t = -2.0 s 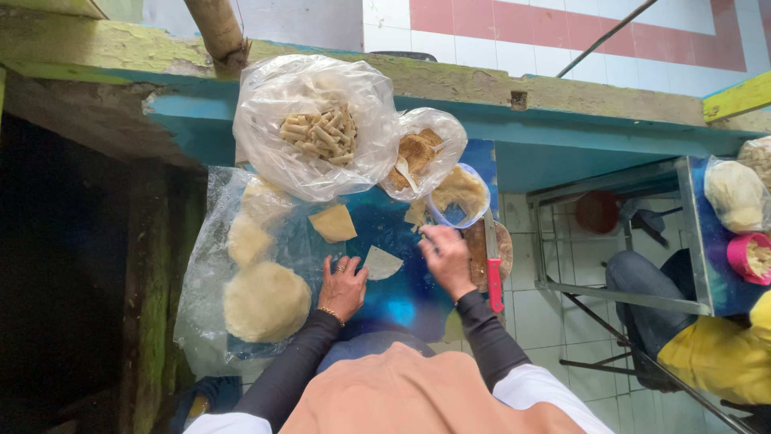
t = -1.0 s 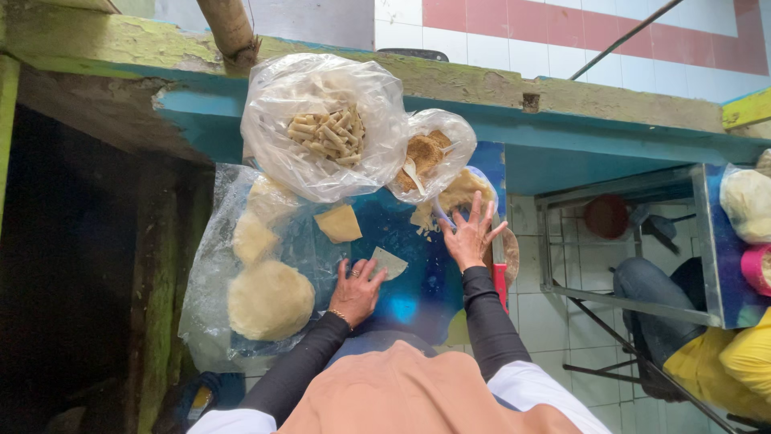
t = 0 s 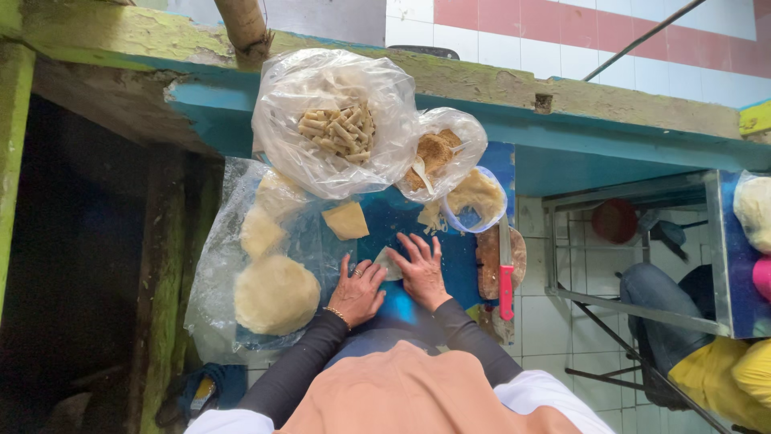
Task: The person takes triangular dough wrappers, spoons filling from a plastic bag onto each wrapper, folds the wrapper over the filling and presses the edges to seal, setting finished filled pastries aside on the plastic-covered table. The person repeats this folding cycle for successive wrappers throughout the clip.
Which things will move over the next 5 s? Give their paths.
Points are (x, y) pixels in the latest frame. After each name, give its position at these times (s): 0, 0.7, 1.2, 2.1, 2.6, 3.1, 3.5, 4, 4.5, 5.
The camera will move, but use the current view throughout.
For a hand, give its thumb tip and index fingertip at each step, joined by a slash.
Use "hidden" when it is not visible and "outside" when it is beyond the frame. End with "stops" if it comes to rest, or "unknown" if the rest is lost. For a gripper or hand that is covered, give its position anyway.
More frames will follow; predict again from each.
small white plastic spoon: (423, 174) (423, 174) (423, 174) (435, 160) (436, 165) (439, 175) (432, 194) (404, 261) (399, 267) (417, 245)
left hand: (381, 293)/(382, 271) (376, 286)/(379, 270) (377, 286)/(379, 271) (379, 282)/(383, 266) (400, 296)/(399, 281) (373, 268)/(367, 259) (377, 263)/(373, 261) (368, 264)/(366, 253) stops
right hand: (406, 268)/(389, 249) (404, 260)/(387, 244) (411, 268)/(392, 250) (441, 165)/(444, 166) (450, 171)/(445, 172) (451, 179)/(443, 184) (447, 202)/(439, 207) (423, 269)/(425, 266) (425, 279)/(422, 272) (438, 256)/(434, 260)

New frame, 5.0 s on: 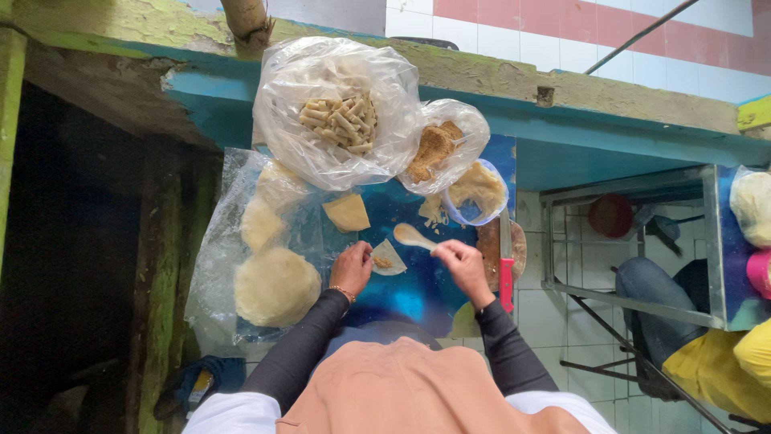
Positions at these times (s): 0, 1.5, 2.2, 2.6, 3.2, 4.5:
small white plastic spoon: (417, 239) (426, 167) stops
left hand: (369, 258)/(368, 251) (376, 275)/(384, 256) (383, 269)/(380, 257) (384, 264)/(387, 256) (379, 251)/(379, 239) (381, 254)/(380, 252)
right hand: (438, 249)/(434, 254) (391, 279)/(393, 268) (388, 258)/(388, 256) (388, 259)/(393, 255) (386, 264)/(386, 258) (390, 259)/(392, 253)

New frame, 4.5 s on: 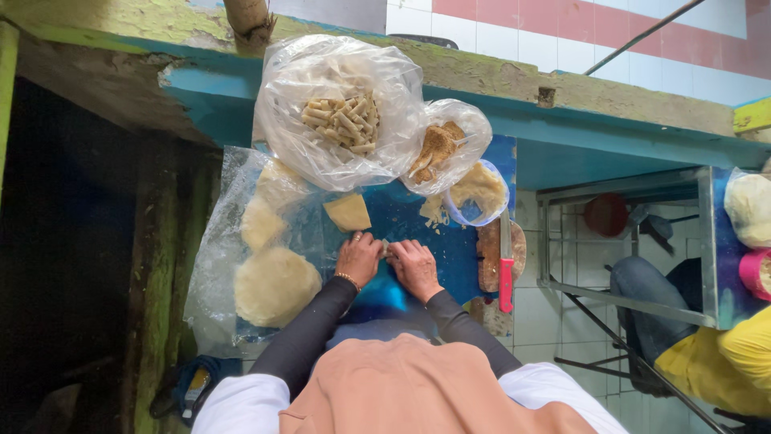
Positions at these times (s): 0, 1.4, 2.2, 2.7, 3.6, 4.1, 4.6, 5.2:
thin triangular dough wrapper: hidden hidden hidden hidden (357, 207) (402, 230) (385, 261) (384, 264)
left hand: (379, 253)/(379, 251) (379, 240)/(378, 236) (356, 239)/(354, 236) (342, 230)/(338, 221) (354, 240)/(356, 217) (355, 244)/(358, 227) (365, 274)/(368, 266) (362, 277)/(366, 266)
right hand: (389, 259)/(391, 252) (385, 253)/(387, 225) (372, 185)/(368, 173) (356, 221)/(357, 210) (366, 197)/(361, 196) (408, 242)/(406, 235) (402, 271)/(396, 255) (444, 218)/(455, 205)

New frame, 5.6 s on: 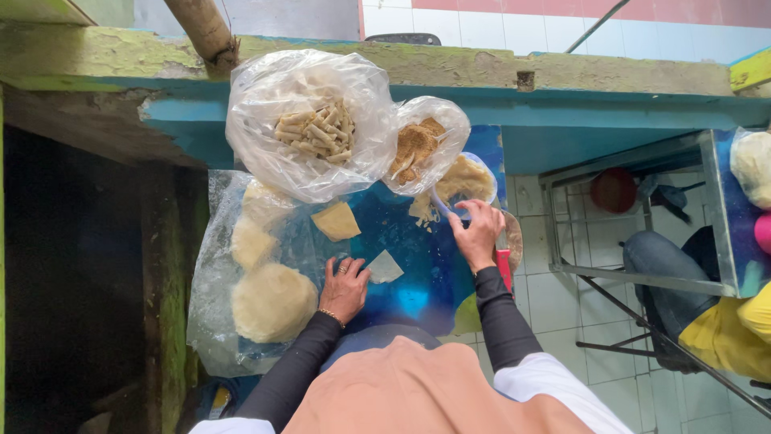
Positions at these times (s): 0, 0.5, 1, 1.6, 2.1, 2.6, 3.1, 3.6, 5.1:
right hand: (450, 216)/(457, 208) (441, 213)/(446, 208) (443, 213)/(456, 206) (444, 213)/(453, 210) (401, 270)/(387, 250) (410, 264)/(387, 250) (419, 264)/(397, 260) (404, 266)/(385, 251) (398, 177)/(412, 174)

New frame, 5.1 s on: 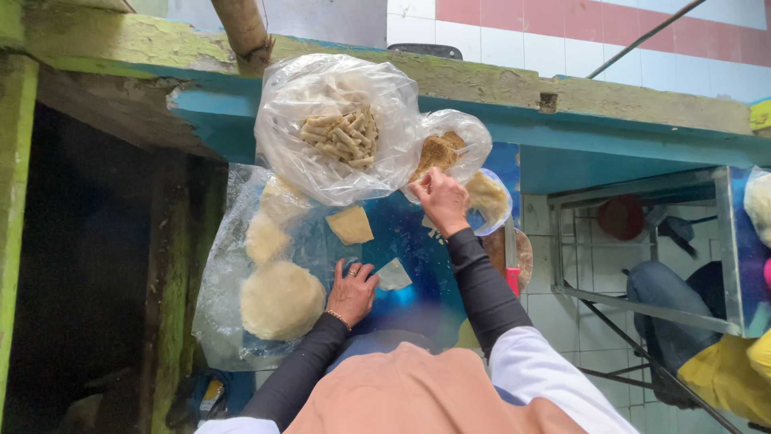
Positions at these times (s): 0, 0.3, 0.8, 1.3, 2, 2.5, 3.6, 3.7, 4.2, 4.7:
small white plastic spoon: (426, 183) (438, 164) (441, 174) (443, 180) (445, 188) (407, 265) (403, 270) (404, 270) (432, 229) (426, 176)
right hand: (412, 185)/(427, 184) (438, 169)/(444, 165) (447, 172)/(443, 168) (458, 179)/(454, 177) (463, 186)/(458, 183) (430, 263)/(423, 260) (421, 275)/(416, 267) (420, 274)/(416, 267) (459, 229)/(453, 226) (430, 221)/(439, 209)

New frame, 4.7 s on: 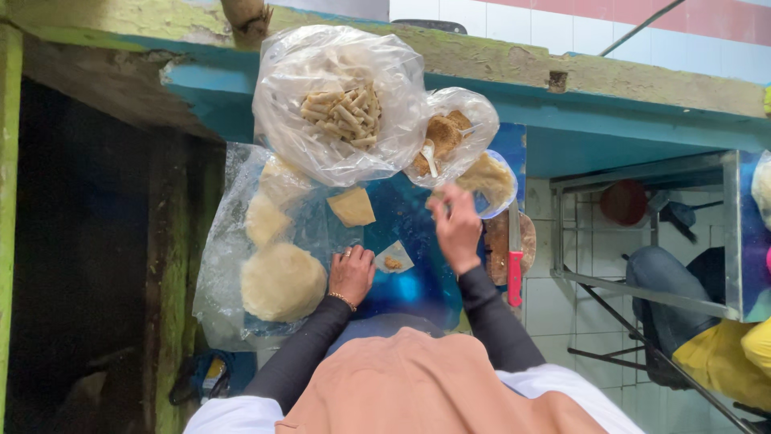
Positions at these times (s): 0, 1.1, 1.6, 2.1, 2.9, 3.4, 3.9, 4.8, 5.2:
left hand: (375, 265)/(371, 259) (387, 269)/(387, 258) (384, 266)/(386, 258) (383, 269)/(387, 265) (388, 256)/(389, 256) (386, 251)/(384, 249) (388, 259)/(387, 258) stops
right hand: (432, 204)/(442, 192) (403, 265)/(408, 262) (400, 271)/(403, 262) (394, 270)/(397, 263) (394, 259)/(399, 257) (394, 268)/(395, 262) (397, 257)/(399, 255) (402, 254)/(405, 251) (403, 250)/(406, 247)

